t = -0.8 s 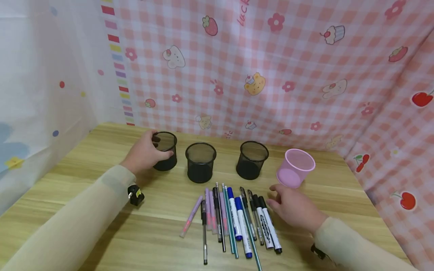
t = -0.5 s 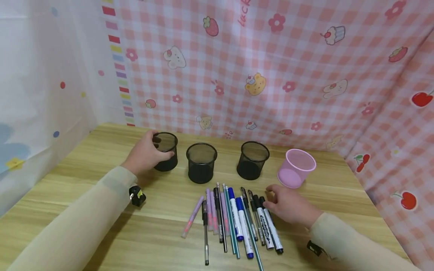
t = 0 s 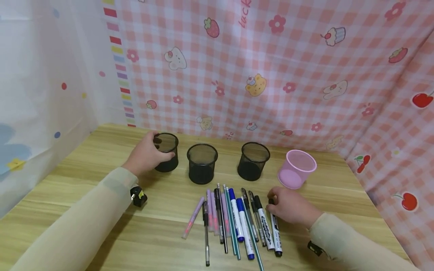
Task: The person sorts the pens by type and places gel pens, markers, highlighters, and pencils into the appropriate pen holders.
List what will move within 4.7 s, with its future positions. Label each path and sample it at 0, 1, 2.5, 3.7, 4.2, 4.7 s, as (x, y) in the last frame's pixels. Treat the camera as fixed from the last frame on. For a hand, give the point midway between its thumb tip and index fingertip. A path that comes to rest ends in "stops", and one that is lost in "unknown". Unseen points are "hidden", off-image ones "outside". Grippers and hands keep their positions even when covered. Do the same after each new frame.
white marker with black cap: (275, 228) (275, 213) (237, 151) (180, 136) (175, 142) (172, 145)
right hand: (264, 201) (269, 185) (250, 137) (192, 128) (186, 132) (183, 138)

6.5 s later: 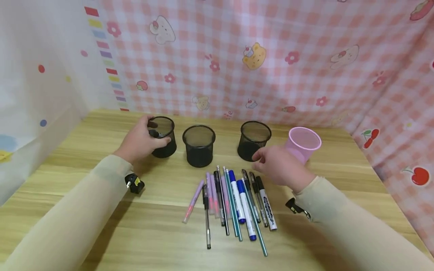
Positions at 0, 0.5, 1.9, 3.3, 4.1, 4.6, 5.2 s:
white marker with black cap: (267, 203) (268, 206) (216, 131) (175, 126) (169, 130) (165, 134) (165, 134)
right hand: (249, 163) (256, 184) (227, 113) (186, 114) (181, 120) (188, 119) (234, 149)

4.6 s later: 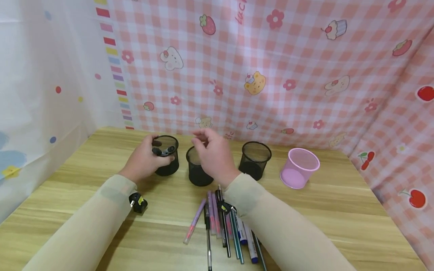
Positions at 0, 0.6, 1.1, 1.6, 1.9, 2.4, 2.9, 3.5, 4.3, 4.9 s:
white marker with blue cap: (250, 241) (250, 241) (250, 241) (250, 241) (256, 232) (257, 232) (255, 233) (260, 233) (259, 232) (258, 215)
right hand: (193, 136) (236, 166) (243, 188) (236, 204) (236, 205) (237, 205) (239, 204) (240, 203) (242, 203) (242, 187)

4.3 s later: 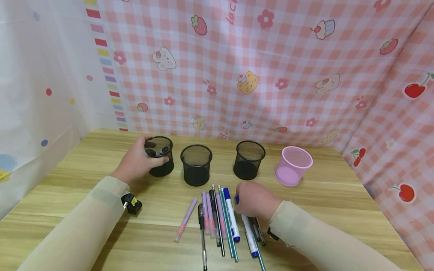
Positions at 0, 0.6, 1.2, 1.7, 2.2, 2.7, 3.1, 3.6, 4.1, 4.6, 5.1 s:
white marker with blue cap: (247, 227) (247, 212) (238, 192) (229, 178) (220, 168) (210, 154) (204, 148) (193, 139) (186, 137) (181, 139) (175, 142)
right hand: (237, 202) (237, 186) (237, 168) (233, 157) (229, 150) (222, 140) (217, 134) (207, 128) (198, 127) (192, 130) (186, 134)

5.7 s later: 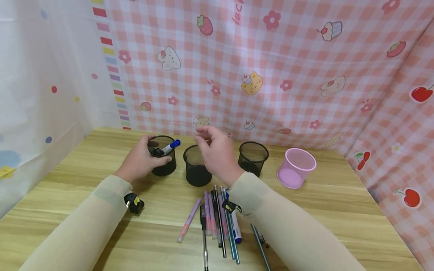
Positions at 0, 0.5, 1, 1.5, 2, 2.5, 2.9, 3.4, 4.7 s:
white marker with blue cap: (235, 222) (235, 222) (235, 222) (235, 219) (234, 218) (236, 218) (237, 212) (233, 201) (217, 157)
right hand: (196, 134) (219, 167) (225, 189) (228, 195) (230, 197) (232, 195) (228, 188) (225, 177) (225, 139)

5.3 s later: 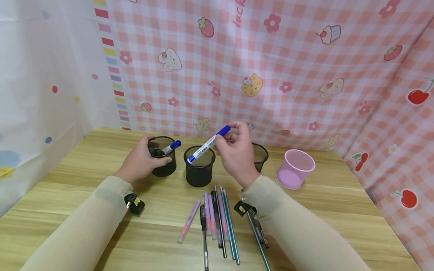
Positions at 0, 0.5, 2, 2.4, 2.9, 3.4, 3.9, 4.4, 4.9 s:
white marker with blue cap: (209, 144) (196, 136) (179, 143) (175, 145) (170, 149) stops
right hand: (221, 131) (211, 127) (190, 136) (186, 138) (184, 140) (189, 141) (220, 153) (236, 175) (241, 184)

